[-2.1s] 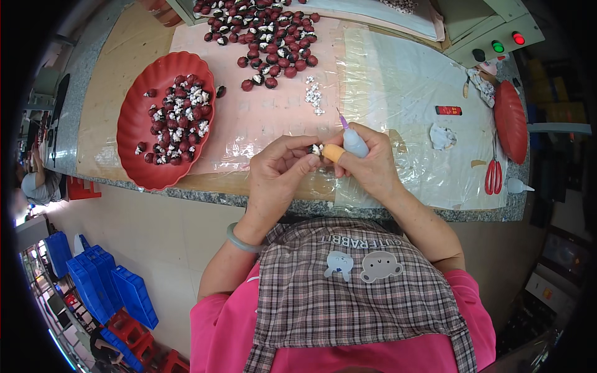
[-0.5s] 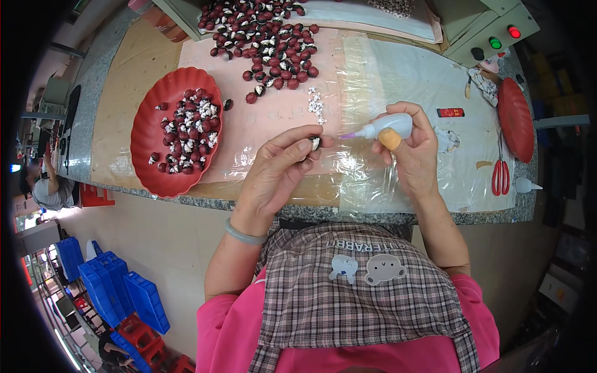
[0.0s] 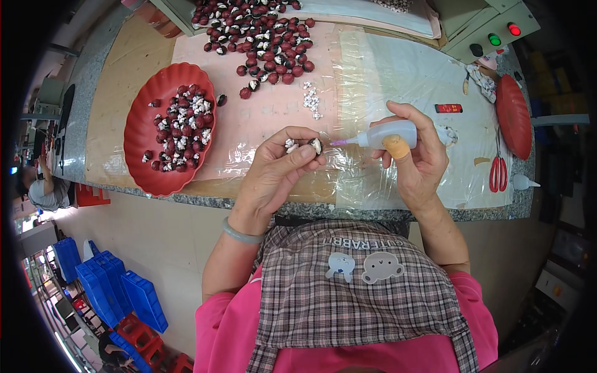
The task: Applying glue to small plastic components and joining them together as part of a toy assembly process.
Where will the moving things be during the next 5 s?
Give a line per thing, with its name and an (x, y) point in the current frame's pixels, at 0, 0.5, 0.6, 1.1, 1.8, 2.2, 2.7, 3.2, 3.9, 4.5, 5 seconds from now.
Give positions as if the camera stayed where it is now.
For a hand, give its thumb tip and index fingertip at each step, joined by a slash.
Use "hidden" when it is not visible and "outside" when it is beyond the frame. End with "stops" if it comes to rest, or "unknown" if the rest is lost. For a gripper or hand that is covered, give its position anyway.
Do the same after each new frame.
glue bottle with purple nozzle: (387, 136) (382, 137) (382, 140) (376, 122) (323, 112) (352, 121) (354, 141) (350, 153) (371, 143) (378, 130) (391, 134)
maroon and black toy body: (292, 145) (294, 148) (293, 148) (268, 147) (259, 156) (279, 158) (293, 163) (296, 166) hidden hidden hidden
maroon and black toy body: (315, 146) (316, 149) (316, 149) (288, 145) (277, 152) (298, 151) (314, 154) (310, 155) hidden hidden hidden
maroon and black toy body: (221, 100) (221, 100) (221, 100) (221, 100) (221, 100) (221, 100) (221, 100) (221, 100) (258, 113) (297, 130) (313, 151)
tiny white plastic piece: hidden hidden hidden hidden hidden (324, 138) (322, 151) (316, 153) hidden hidden hidden
left hand: (308, 147)/(315, 135) (310, 149)/(318, 138) (309, 149)/(317, 138) (283, 148)/(292, 131) (274, 156)/(281, 140) (297, 156)/(303, 136) (316, 162)/(319, 144) (310, 160)/(312, 144) (218, 94)/(225, 81) (300, 138)/(306, 119) (309, 155)/(317, 138)
right hand: (388, 137)/(391, 105) (381, 140)/(383, 108) (379, 143)/(383, 110) (370, 133)/(376, 105) (319, 116)/(321, 105) (332, 135)/(328, 134) (330, 152)/(328, 148) (324, 156)/(322, 150) (347, 150)/(343, 139) (374, 136)/(369, 118) (384, 138)/(388, 111)

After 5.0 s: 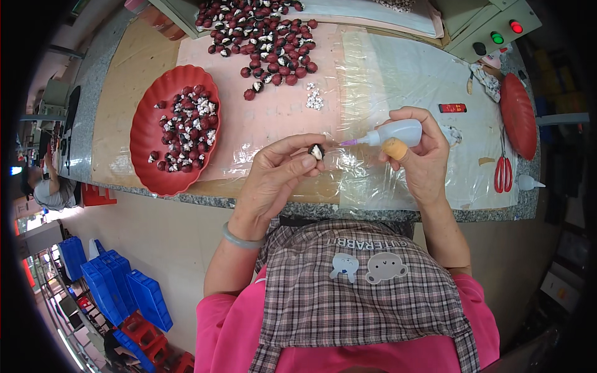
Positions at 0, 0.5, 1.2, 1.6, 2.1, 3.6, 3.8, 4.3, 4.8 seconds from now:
glue bottle with purple nozzle: (394, 134) (393, 147) (384, 149) (387, 139) (334, 109) (357, 150) (353, 151) (372, 145) (374, 140)
maroon and black toy body: (316, 151) (321, 157) (322, 158) (302, 151) (292, 148) (319, 154) (316, 151) hidden hidden
maroon and black toy body: (249, 94) (249, 94) (249, 94) (249, 94) (249, 94) (249, 94) (249, 94) (259, 87) (294, 126)
left hand: (312, 156)/(321, 139) (316, 159)/(322, 143) (317, 161)/(324, 145) (296, 155)/(302, 138) (286, 152)/(290, 138) (318, 162)/(319, 144) (315, 157)/(316, 137) (264, 107)/(260, 87) (286, 129)/(289, 107)
right hand: (387, 138)/(391, 111) (391, 149)/(396, 108) (373, 157)/(383, 118) (376, 150)/(385, 121) (327, 115)/(331, 101) (331, 157)/(328, 153) (327, 153)/(327, 147) (346, 150)/(343, 139) (360, 145)/(362, 125)

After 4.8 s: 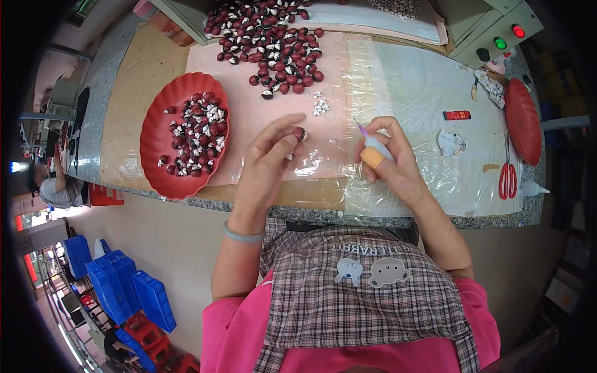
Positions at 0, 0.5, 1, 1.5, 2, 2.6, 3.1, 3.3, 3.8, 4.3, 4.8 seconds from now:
glue bottle with purple nozzle: (377, 148) (389, 142) (388, 151) (383, 152) (383, 155) (346, 112) (325, 115) (350, 117) (358, 146) (353, 155) (371, 153)
maroon and black toy body: (299, 134) (316, 155) (320, 159) (323, 160) (320, 161) (295, 158) (293, 160) (299, 159) (319, 162) (319, 157) hidden
tiny white plastic piece: hidden hidden hidden hidden hidden hidden hidden (323, 136) (327, 159) (323, 156) hidden
left hand: (291, 137)/(295, 116) (307, 155)/(319, 140) (313, 159)/(324, 145) (316, 160)/(327, 146) (312, 160)/(327, 149) (286, 158)/(296, 145) (286, 161)/(295, 147) (294, 162)/(303, 145) (319, 168)/(323, 150) (319, 164)/(321, 148) (270, 104)/(261, 89)
right hand: (363, 154)/(365, 134) (381, 147)/(385, 122) (382, 154)/(388, 115) (375, 157)/(383, 119) (373, 162)/(381, 131) (336, 120)/(336, 107) (325, 123)/(324, 112) (328, 133)/(327, 132) (336, 160)/(333, 155) (329, 159)/(330, 155) (350, 161)/(344, 150)

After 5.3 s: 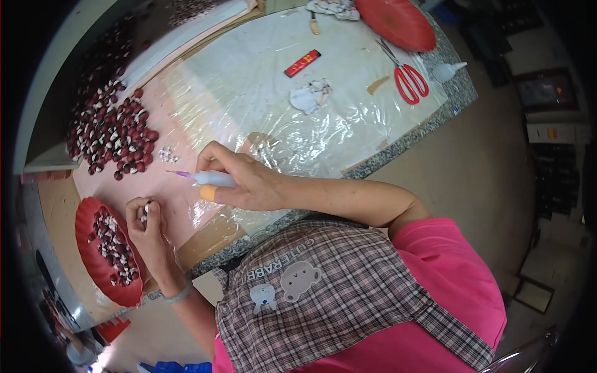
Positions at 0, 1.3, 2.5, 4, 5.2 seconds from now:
glue bottle with purple nozzle: (214, 179) (222, 172) (226, 178) (187, 155) (212, 182)
maroon and black toy body: (147, 207) (190, 218) (195, 218) (174, 225) (186, 216)
left hand: (153, 203)/(150, 205) (191, 218)/(191, 202) (195, 218)/(195, 204) (176, 226)/(177, 207) (196, 216)/(191, 200)
right hand: (207, 195)/(202, 169) (220, 179)/(208, 143) (222, 193)/(213, 155) (192, 158)/(178, 153) (202, 203)/(201, 199)

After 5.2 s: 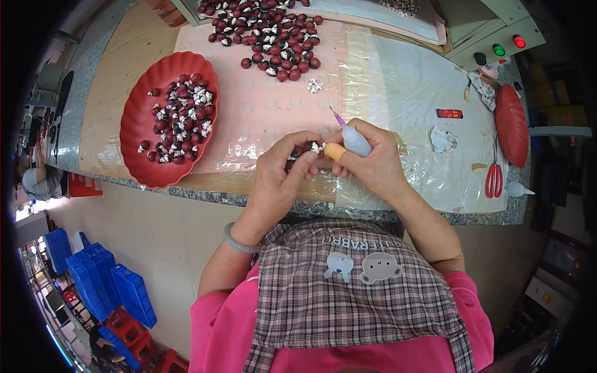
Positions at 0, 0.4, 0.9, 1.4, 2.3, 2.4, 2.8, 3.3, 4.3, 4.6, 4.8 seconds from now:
glue bottle with purple nozzle: (355, 141) (355, 150) (359, 160) (352, 160) (368, 157) (370, 155) (371, 154) (378, 152) (397, 149) (392, 150) (390, 150)
maroon and black toy body: (297, 153) (299, 152) (308, 155) (299, 154) (268, 167) (227, 161) hidden hidden hidden hidden hidden
maroon and black toy body: (313, 147) (315, 148) (322, 152) (313, 153) (274, 148) (235, 137) hidden hidden hidden hidden hidden
maroon and black toy body: (282, 76) (282, 76) (282, 76) (282, 76) (282, 76) (282, 76) (282, 76) (276, 90) (322, 151) stops
left hand: (312, 154)/(317, 139) (314, 155)/(319, 141) (319, 159)/(325, 143) (313, 159)/(321, 144) (256, 158)/(274, 131) (222, 136)/(233, 120) (251, 96)/(255, 84) (277, 95)/(279, 77) (318, 152)/(323, 138) stops
right hand: (330, 148)/(332, 145) (334, 151)/(336, 148) (331, 157)/(335, 153) (326, 160)/(329, 150) (342, 161)/(343, 143) (345, 159)/(346, 141) (347, 158)/(346, 142) (355, 156)/(359, 137) (392, 154)/(400, 116) (386, 155)/(395, 120) (382, 156)/(393, 121)

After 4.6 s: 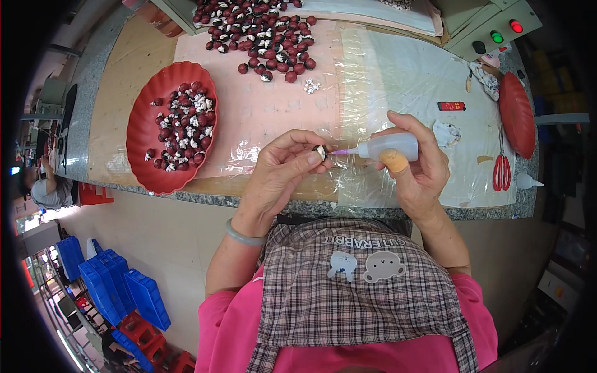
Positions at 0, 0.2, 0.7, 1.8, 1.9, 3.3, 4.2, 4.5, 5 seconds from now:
glue bottle with purple nozzle: (389, 147) (386, 147) (380, 154) (323, 102) (323, 101) (342, 123) (368, 124) (371, 129) (379, 126)
maroon and black toy body: (320, 152) (320, 153) (317, 152) (297, 148) (298, 148) (301, 144) hidden hidden hidden
left hand: (315, 154)/(320, 140) (316, 155)/(321, 141) (312, 154)/(319, 141) (293, 151)/(300, 137) (293, 150)/(300, 137) (301, 151)/(300, 132) (286, 97)/(285, 80) (289, 79)/(288, 68) (291, 87)/(289, 73)
right hand: (382, 153)/(390, 116) (378, 153)/(388, 117) (367, 162)/(380, 132) (318, 111)/(316, 100) (318, 111)/(316, 100) (318, 140)/(317, 136) (340, 131)/(338, 123) (344, 137)/(342, 131) (362, 136)/(359, 120)

